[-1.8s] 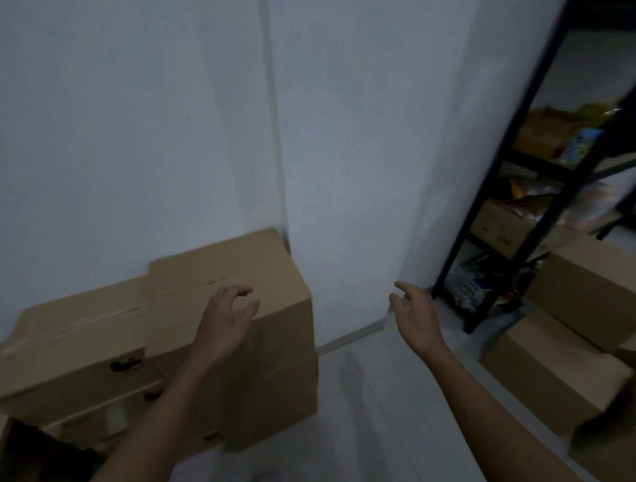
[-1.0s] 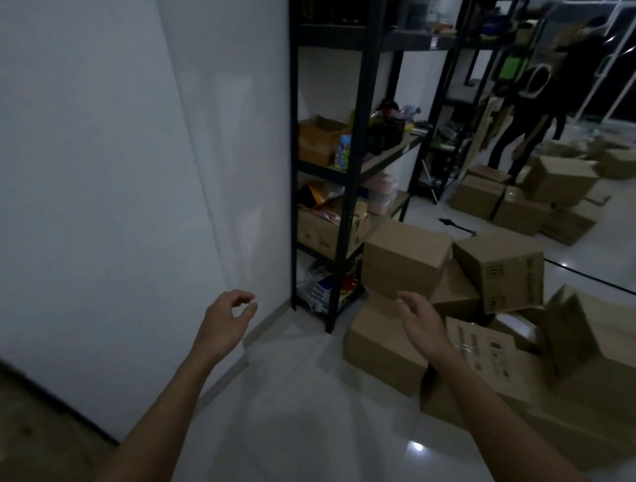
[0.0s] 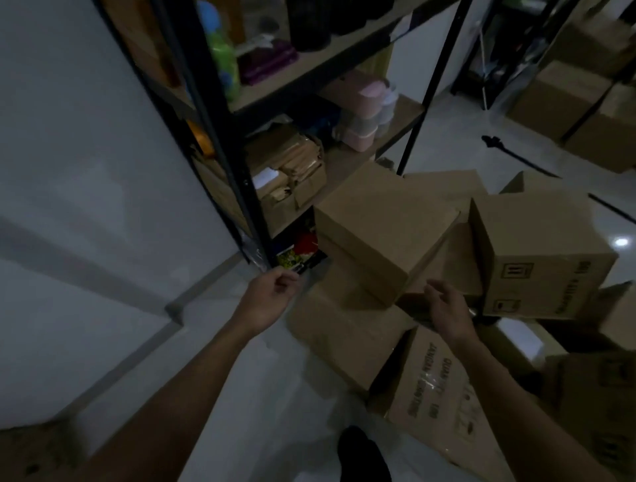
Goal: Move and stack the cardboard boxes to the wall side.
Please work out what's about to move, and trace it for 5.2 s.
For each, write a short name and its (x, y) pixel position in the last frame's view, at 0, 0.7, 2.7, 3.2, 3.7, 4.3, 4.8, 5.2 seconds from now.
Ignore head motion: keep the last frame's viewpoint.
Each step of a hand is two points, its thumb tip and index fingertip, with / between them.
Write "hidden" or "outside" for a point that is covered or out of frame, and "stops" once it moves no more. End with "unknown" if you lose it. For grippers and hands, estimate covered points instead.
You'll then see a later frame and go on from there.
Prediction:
plain brown cardboard box: (383, 231) (383, 226) (302, 384) outside outside hidden hidden hidden
left hand: (296, 284)/(300, 281) (349, 271)/(349, 271) outside unknown
right hand: (426, 282)/(426, 279) (411, 245)/(426, 246) (492, 419)/(437, 409) outside outside unknown

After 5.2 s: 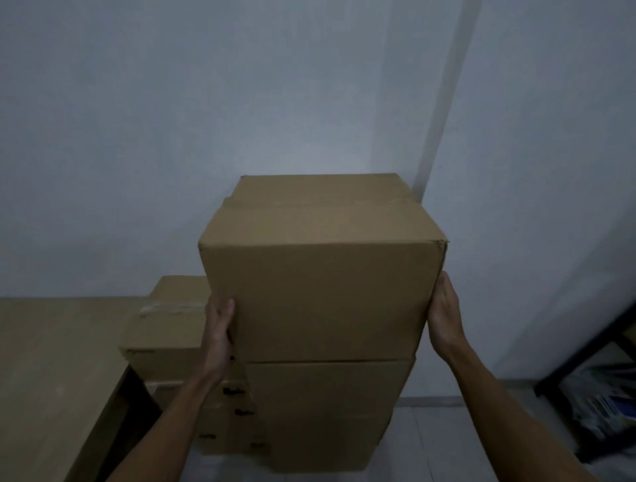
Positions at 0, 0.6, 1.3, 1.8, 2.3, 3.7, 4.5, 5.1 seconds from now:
plain brown cardboard box: (323, 268) (321, 262) (356, 312) stops
left hand: (236, 295)/(227, 283) (249, 305)/(238, 286) (287, 369)/(254, 342) outside outside outside outside outside
right hand: (440, 272)/(417, 276) (450, 290)/(429, 296) (521, 364)/(503, 355) outside outside outside outside outside

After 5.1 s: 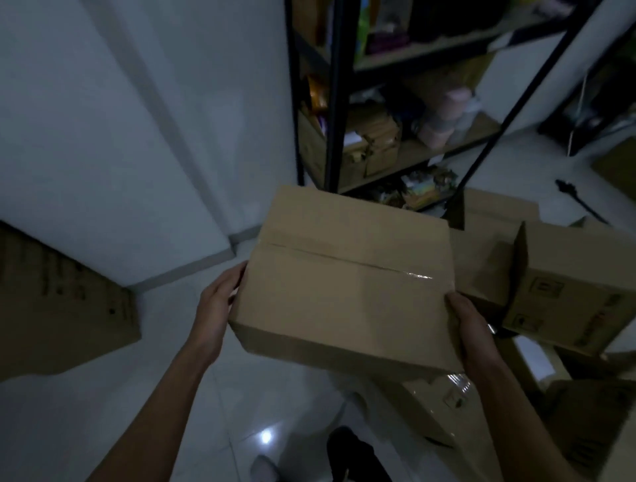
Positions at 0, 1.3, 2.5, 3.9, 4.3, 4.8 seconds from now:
cardboard box with taped seam: (350, 281) outside hidden outside outside outside
right hand: (449, 290)/(441, 291) outside unknown

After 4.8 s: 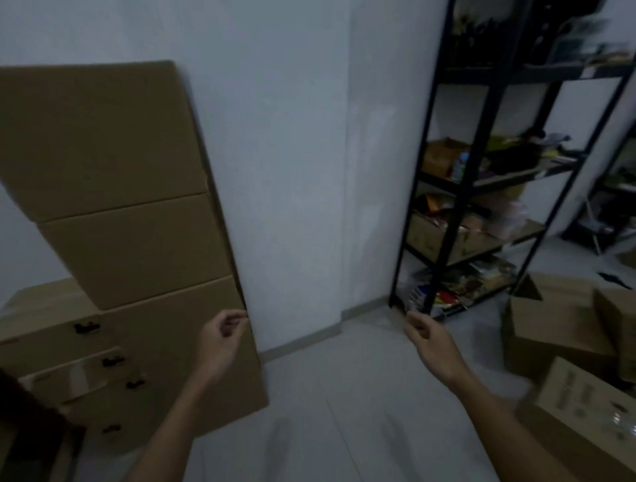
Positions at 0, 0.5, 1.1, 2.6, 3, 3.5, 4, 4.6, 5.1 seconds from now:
cardboard box printed JANGAN DIBANTING: (586, 422) (586, 422) (586, 422) (532, 391) (508, 386) (508, 399) (475, 398) (400, 386) (336, 370)
left hand: (246, 324)/(249, 319) (433, 369)/(437, 366) (588, 382)/(594, 379) (592, 420)/(551, 377) (555, 395)/(513, 358) (539, 400)/(496, 367) (483, 387)/(447, 378) (379, 373)/(367, 376) (314, 364)/(305, 368)
right hand: (406, 327)/(407, 314) (577, 398)/(570, 388) outside (599, 402)/(594, 395) (583, 430)/(586, 435) (571, 416)/(568, 421) (542, 405)/(534, 389) (449, 362)/(445, 354) (378, 343)/(374, 334)

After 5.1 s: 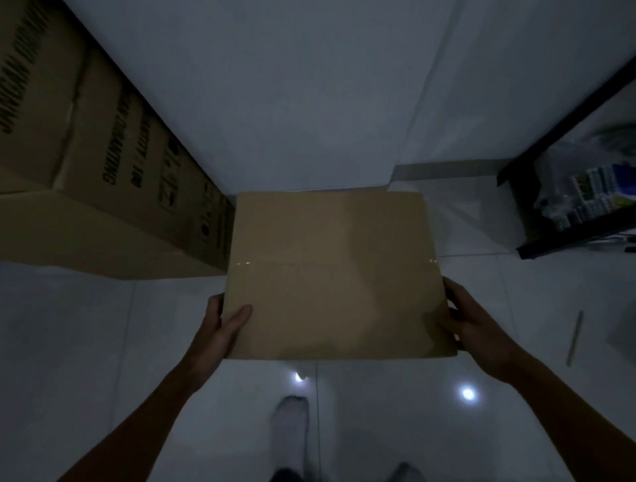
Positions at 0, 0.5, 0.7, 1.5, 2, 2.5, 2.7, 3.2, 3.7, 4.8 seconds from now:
cardboard box printed JANGAN DIBANTING: (336, 273) (297, 246) (287, 232) (273, 228) stops
left hand: (248, 303)/(237, 292) (213, 270)/(200, 254) (209, 268)/(193, 267) (204, 257)/(169, 255) (336, 339)/(330, 321) outside outside outside unknown
right hand: (436, 304)/(436, 274) (358, 267)/(358, 234) (344, 250)/(346, 222) (329, 226)/(353, 214) (457, 333)/(466, 316) outside outside unknown

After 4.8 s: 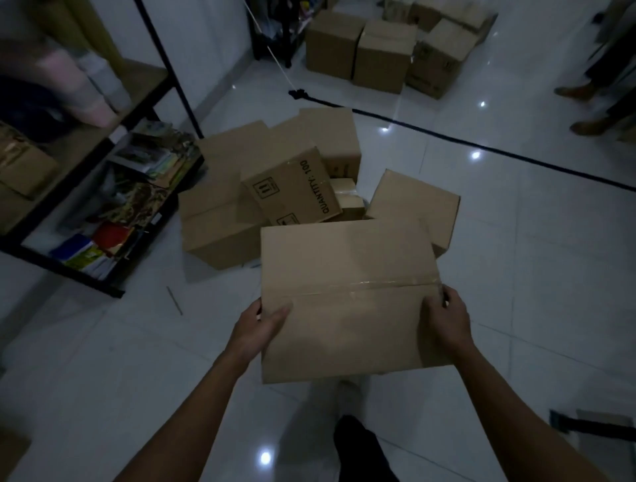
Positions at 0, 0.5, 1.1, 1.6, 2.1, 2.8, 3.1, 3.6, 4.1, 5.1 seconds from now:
taped cardboard box with handling symbols: (353, 298) (121, 403) outside outside outside outside outside outside outside outside
left hand: (290, 302)/(280, 297) outside outside outside outside outside outside outside outside outside
right hand: (429, 295)/(436, 285) (213, 368)/(220, 336) outside outside outside outside outside outside outside outside

